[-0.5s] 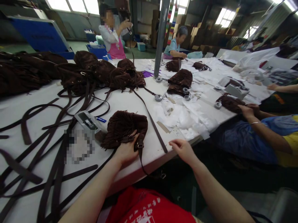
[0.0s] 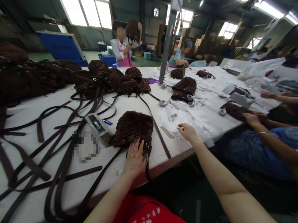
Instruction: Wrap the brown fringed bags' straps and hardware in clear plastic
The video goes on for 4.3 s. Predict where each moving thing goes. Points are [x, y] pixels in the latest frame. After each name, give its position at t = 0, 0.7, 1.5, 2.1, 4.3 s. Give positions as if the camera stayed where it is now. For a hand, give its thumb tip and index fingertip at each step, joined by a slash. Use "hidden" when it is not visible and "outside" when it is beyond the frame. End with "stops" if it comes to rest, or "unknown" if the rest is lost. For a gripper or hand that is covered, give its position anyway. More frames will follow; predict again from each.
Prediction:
clear plastic sleeve: hidden [180, 125] [150, 168] [126, 204] [123, 208]
left hand: [144, 154]/[143, 141] [142, 163]/[141, 155] [153, 176]/[150, 163] [131, 195]/[124, 200] [125, 212]/[125, 207]
right hand: [178, 129]/[178, 127] [172, 131]/[172, 131] [152, 165]/[157, 167] [125, 188]/[131, 191] [126, 197]/[125, 189]

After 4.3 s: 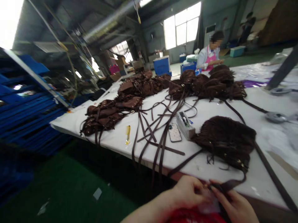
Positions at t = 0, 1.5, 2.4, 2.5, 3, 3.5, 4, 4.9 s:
brown fringed bag: [227, 141] [225, 137] [225, 137] [224, 137] [223, 136] [220, 133] [219, 133] [222, 133]
clear plastic sleeve: [209, 198] [212, 200] [209, 199] [211, 198] [213, 192] [226, 186] [235, 186] [236, 183]
left hand: [213, 203]/[208, 200] [221, 199]/[222, 201] [224, 194]/[225, 193] [226, 195]/[226, 196] [229, 180]/[226, 192] [247, 169]/[244, 176] [244, 179]/[233, 183] [225, 197]/[227, 199]
right hand: [214, 192]/[210, 184] [230, 184]/[219, 182] [232, 181]/[222, 178] [239, 179]/[228, 178] [250, 180]/[245, 181] [256, 177]/[251, 176] [258, 169]/[249, 159] [224, 201]/[229, 212]

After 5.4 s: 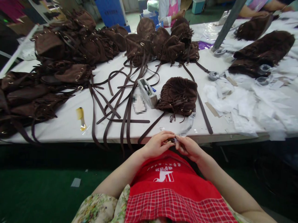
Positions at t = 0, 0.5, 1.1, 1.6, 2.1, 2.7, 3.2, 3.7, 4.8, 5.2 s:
brown fringed bag: [178, 96] [178, 96] [180, 98] [182, 99] [181, 102] [181, 101] [182, 103] [180, 101] [179, 104] [177, 102]
clear plastic sleeve: [183, 132] [183, 132] [185, 133] [187, 131] [185, 131] [185, 131] [185, 132] [183, 127] [179, 129] [178, 128]
left hand: [173, 144]/[177, 138] [173, 145]/[175, 140] [180, 130]/[181, 134] [177, 125]/[180, 132] [184, 133]/[184, 135] [185, 137]/[186, 142] [186, 137]/[189, 143] [183, 130]/[180, 135] [178, 130]/[176, 135] [178, 130]/[175, 134]
right hand: [176, 135]/[177, 149] [183, 137]/[178, 135] [182, 138]/[179, 136] [187, 132]/[184, 133] [187, 139]/[185, 137] [188, 133]/[187, 131] [187, 133]/[183, 132] [185, 129]/[184, 134] [213, 112]/[213, 113] [215, 113]/[216, 113]

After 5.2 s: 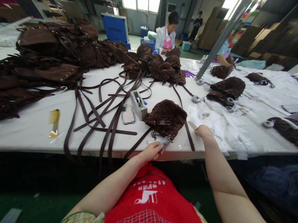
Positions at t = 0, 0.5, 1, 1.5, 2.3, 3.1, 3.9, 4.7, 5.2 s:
clear plastic sleeve: [165, 143] [165, 143] [165, 143] [166, 142] [164, 139] [161, 143] [159, 141] [160, 145] [158, 143]
small cardboard strip: [193, 126] [192, 125] [188, 138] [170, 153] [165, 149] [162, 144] [161, 141] [162, 145] [159, 143]
left hand: [165, 145]/[162, 149] [164, 145]/[162, 149] [164, 144]/[161, 148] [166, 143]/[164, 147] [162, 139]/[161, 146] [161, 144]/[159, 149] [163, 143]/[158, 137] [161, 142]/[162, 148] [162, 143]/[160, 149]
right hand: [197, 131]/[198, 131] [196, 131]/[197, 130] [190, 137]/[189, 141] [172, 151]/[171, 155] [168, 153]/[165, 148] [163, 141]/[163, 144] [161, 141]/[162, 140] [161, 141]/[162, 142] [167, 143]/[159, 141]

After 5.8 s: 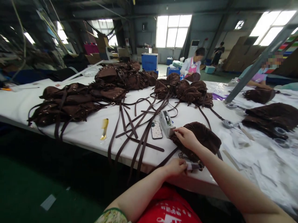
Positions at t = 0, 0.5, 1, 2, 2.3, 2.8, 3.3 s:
right hand: [177, 133]/[174, 132] [172, 125]/[171, 127] [172, 130]/[172, 133] [191, 168]/[190, 171] [190, 166]/[190, 173] [189, 169]/[192, 183] [196, 159]/[193, 165]

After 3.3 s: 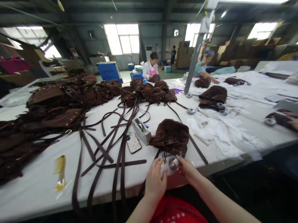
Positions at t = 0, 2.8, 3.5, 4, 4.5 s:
brown fringed bag: [171, 137] [164, 127] stops
clear plastic sleeve: [174, 164] [180, 141] stops
clear plastic sleeve: hidden hidden outside outside [145, 203]
right hand: [176, 155]/[175, 161] [166, 145]/[164, 145] [189, 218]/[182, 209] [159, 209]/[159, 209] [149, 203]/[153, 203]

